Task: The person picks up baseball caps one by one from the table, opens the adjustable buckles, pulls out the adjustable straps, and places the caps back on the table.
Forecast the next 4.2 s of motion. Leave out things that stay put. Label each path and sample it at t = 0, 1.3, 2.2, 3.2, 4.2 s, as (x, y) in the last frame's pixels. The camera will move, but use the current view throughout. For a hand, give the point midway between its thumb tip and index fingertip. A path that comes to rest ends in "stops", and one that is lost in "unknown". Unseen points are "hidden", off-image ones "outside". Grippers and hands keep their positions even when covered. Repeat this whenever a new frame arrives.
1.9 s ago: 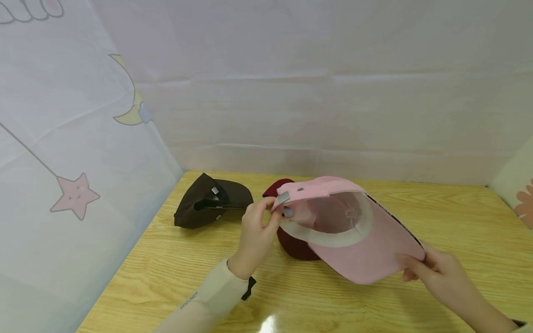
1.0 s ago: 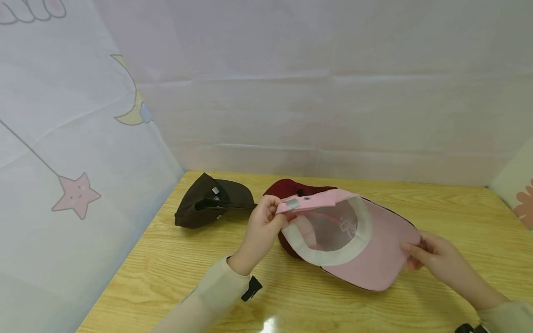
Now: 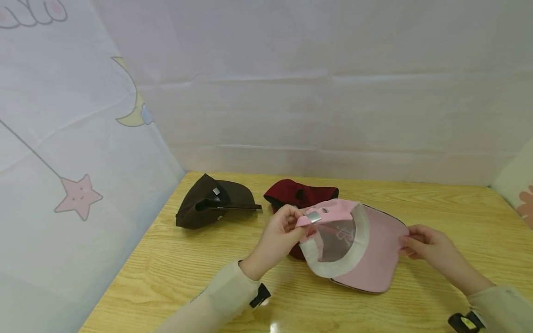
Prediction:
pink baseball cap: (351, 242) (345, 253) (346, 254) (344, 260) (345, 260)
left hand: (312, 226) (319, 228) (324, 219) (330, 229) (331, 237)
right hand: (409, 238) (349, 219) (340, 205) stops

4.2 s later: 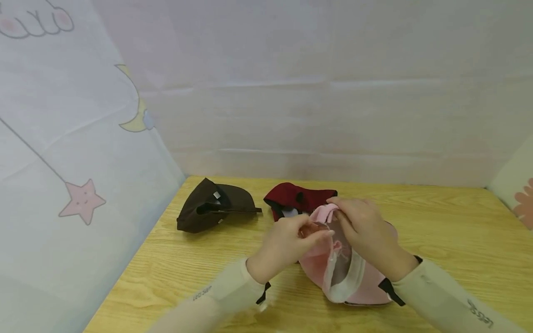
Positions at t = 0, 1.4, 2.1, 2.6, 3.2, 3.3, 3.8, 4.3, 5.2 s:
left hand: (330, 237) (332, 231) (326, 237) (320, 233) (323, 232) (323, 231) (321, 232) (323, 234) (321, 230)
right hand: (337, 208) (333, 217) (334, 217) (329, 218) (329, 217) stops

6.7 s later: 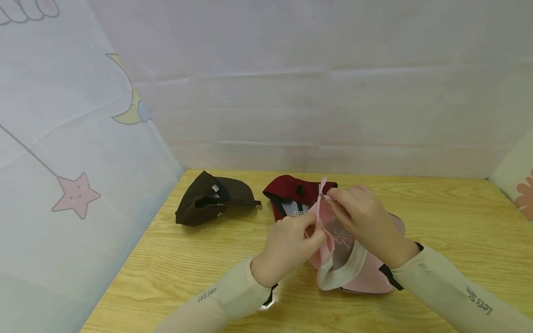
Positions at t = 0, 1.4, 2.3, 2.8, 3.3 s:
pink baseball cap: (349, 248) (351, 244) (352, 245) (352, 240) (353, 237)
left hand: (321, 236) (314, 232) (325, 229) (327, 244) (337, 261)
right hand: (334, 202) (338, 197) (338, 195) (341, 190) (344, 185)

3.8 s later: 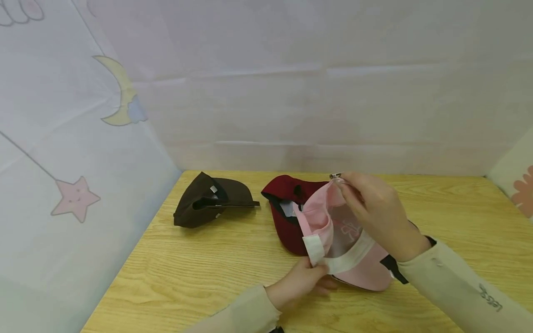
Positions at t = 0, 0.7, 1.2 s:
pink baseball cap: (351, 237) (343, 231) (335, 218)
left hand: (337, 267) (326, 244) (322, 235)
right hand: (344, 184) (356, 195) (354, 214)

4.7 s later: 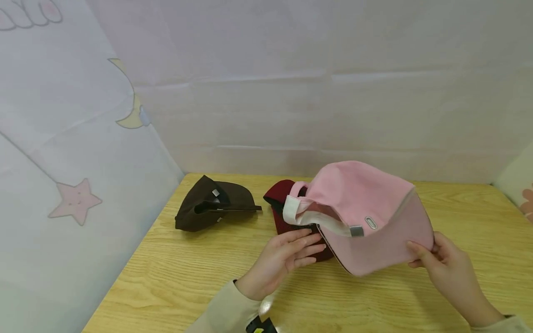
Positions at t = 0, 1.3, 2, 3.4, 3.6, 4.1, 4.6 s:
pink baseball cap: (362, 213) (402, 205) (408, 210) (416, 219) (418, 221) (422, 226) (423, 228)
left hand: (317, 236) (312, 238) (307, 238) (307, 239) (308, 239) (307, 240) (297, 235)
right hand: (418, 247) (445, 242) (452, 246) (460, 248) (463, 250) (469, 258) (476, 249)

